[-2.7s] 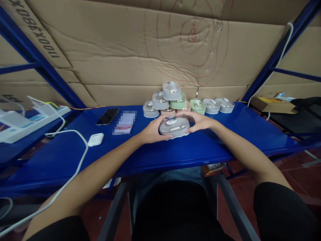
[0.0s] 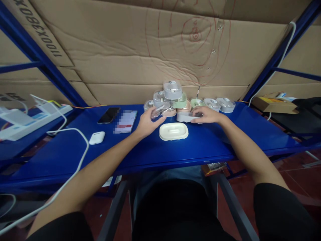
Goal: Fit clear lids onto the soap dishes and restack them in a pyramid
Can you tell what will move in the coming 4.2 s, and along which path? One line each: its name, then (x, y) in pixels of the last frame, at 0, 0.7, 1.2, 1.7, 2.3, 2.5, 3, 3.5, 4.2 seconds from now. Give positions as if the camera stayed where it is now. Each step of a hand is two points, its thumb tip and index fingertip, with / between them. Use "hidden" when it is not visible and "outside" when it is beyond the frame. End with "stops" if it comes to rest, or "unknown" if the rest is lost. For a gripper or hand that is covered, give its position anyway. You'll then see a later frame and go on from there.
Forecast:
clear soap dish lid: (161, 110) (157, 106) (159, 108) (160, 108) (168, 115) (172, 121) (174, 125) stops
grey soap dish insert: (187, 116) (176, 124) (173, 128) (172, 130) stops
left hand: (165, 118)/(158, 108) (161, 113)/(152, 103) (163, 115)/(154, 104) (163, 117)/(156, 104) (168, 125)/(164, 108) (170, 131)/(170, 113) (172, 138)/(173, 118) (170, 139)/(172, 118) (171, 140)/(173, 118)
right hand: (191, 122)/(195, 121) (181, 134)/(181, 125) (176, 140)/(173, 125) (174, 141)/(168, 122) (178, 143)/(171, 117) (186, 139)/(176, 112) (183, 138)/(174, 115) (179, 139)/(171, 119) (175, 140)/(169, 122)

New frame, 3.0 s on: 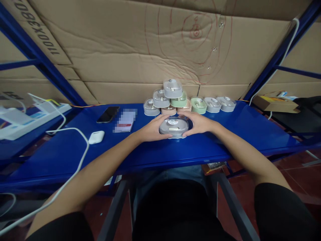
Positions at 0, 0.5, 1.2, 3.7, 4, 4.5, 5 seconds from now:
clear soap dish lid: (174, 124) (173, 124) (173, 125) (240, 101) (242, 100) (223, 92) (222, 94)
grey soap dish insert: (174, 129) (173, 129) (173, 130) (239, 105) (241, 103) (223, 96) (222, 97)
left hand: (172, 137)/(173, 117) (170, 138)/(172, 117) (171, 140)/(173, 117) (172, 139)/(173, 125) stops
right hand: (183, 138)/(174, 114) (179, 138)/(171, 119) (175, 139)/(169, 121) (238, 105)/(246, 100) (238, 105)/(250, 100) (219, 99)/(231, 91) (217, 100)/(229, 93)

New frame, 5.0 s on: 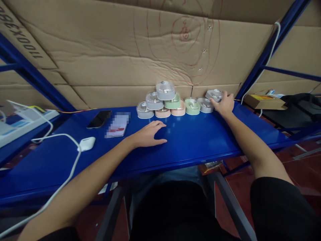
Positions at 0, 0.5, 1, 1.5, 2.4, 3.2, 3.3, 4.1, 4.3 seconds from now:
clear soap dish lid: (165, 88) (165, 88) (165, 87) (174, 111) (180, 115) (186, 108) (182, 111) (181, 116) (181, 114)
grey soap dish insert: (165, 92) (165, 92) (164, 92) (174, 117) (167, 130) (162, 123) (160, 123) (155, 120) (158, 120)
white soap dish base: hidden hidden hidden (170, 123) (169, 140) (168, 136) stops
left hand: (167, 141)/(168, 128) (167, 141)/(168, 128) (167, 141)/(168, 128) (162, 125)/(162, 113) (166, 141)/(167, 116) (161, 127)/(157, 127) (160, 125)/(155, 126) (157, 119)/(150, 123) (158, 120)/(152, 123)
right hand: (210, 100)/(222, 93) (179, 92)/(188, 79) (160, 93)/(170, 85) (180, 121)/(175, 107) (178, 123)/(174, 111) (184, 111)/(182, 109) (184, 113)/(183, 113) (181, 121)/(180, 117) (181, 119)/(182, 116)

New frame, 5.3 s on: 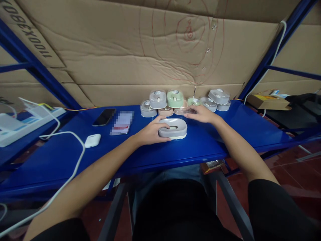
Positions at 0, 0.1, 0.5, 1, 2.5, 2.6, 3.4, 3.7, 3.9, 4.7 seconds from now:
clear soap dish lid: (185, 111) (185, 111) (177, 117) (171, 123) (172, 126) (171, 127) (171, 125) (184, 111) (193, 94) (202, 95)
grey soap dish insert: (173, 127) (173, 128) (173, 130) (171, 128) (172, 130) (171, 131) (171, 129) (184, 116) (192, 99) (201, 99)
white soap dish base: (174, 137) (174, 137) (174, 137) (174, 137) (173, 138) (173, 139) (172, 136) (184, 122) hidden hidden
left hand: (170, 140)/(170, 130) (170, 140)/(171, 129) (171, 141)/(170, 114) (170, 140)/(166, 112) (168, 141)/(166, 123) (168, 141)/(167, 123) (168, 139)/(166, 122) (167, 132)/(165, 115) (167, 132)/(165, 118) (167, 135)/(167, 123)
right hand: (183, 116)/(184, 113) (183, 116)/(184, 113) (178, 123)/(176, 112) (172, 134)/(168, 117) (177, 141)/(166, 119) (177, 143)/(166, 120) (178, 138)/(167, 117) (190, 124)/(181, 104) (194, 109)/(193, 89) (196, 101)/(210, 96)

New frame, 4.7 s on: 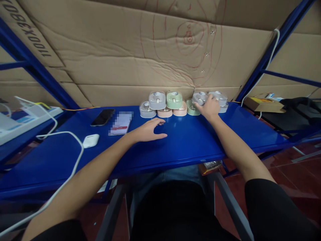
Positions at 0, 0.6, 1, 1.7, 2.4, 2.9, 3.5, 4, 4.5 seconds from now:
clear soap dish lid: (174, 97) (174, 97) (174, 97) (174, 97) (174, 97) (172, 98) (171, 94) (163, 99) (162, 114)
green soap dish insert: (174, 101) (174, 101) (174, 101) (174, 101) (174, 101) (171, 102) (169, 99) (162, 105) (162, 118)
left hand: (166, 136)/(166, 124) (167, 137)/(166, 126) (166, 137)/(166, 126) (167, 137)/(166, 126) (167, 138)/(166, 127) (167, 138)/(166, 127) (166, 128)/(162, 111) (151, 112)/(149, 104) (161, 120)/(155, 109)
right hand: (195, 103)/(208, 98) (196, 103)/(208, 96) (198, 104)/(204, 98) (184, 107)/(185, 98) (174, 115)/(176, 98) (174, 110)/(170, 98) (177, 108)/(173, 92) (173, 113)/(172, 97) (169, 129)/(163, 109)

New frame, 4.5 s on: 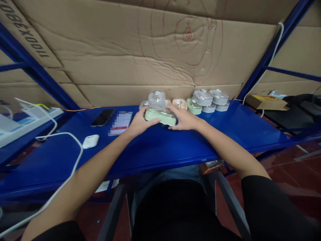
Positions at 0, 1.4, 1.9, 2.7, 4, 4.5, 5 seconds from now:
clear soap dish lid: (161, 113) (167, 121) (171, 117) (177, 113) (180, 114) (180, 115) (183, 114)
green soap dish insert: (160, 118) (166, 125) (166, 127) (167, 125) (157, 117) (159, 118) (166, 124)
left hand: (161, 120)/(155, 109) (167, 137)/(164, 110) (165, 139)/(165, 117) (165, 135)/(168, 127) (160, 124)/(153, 121) (162, 124)/(154, 123) (167, 134)/(164, 128)
right hand: (169, 128)/(163, 108) (169, 135)/(160, 113) (170, 128)/(168, 113) (173, 121)/(176, 110) (176, 120)/(179, 112) (177, 124)/(180, 114) (181, 120)/(182, 112)

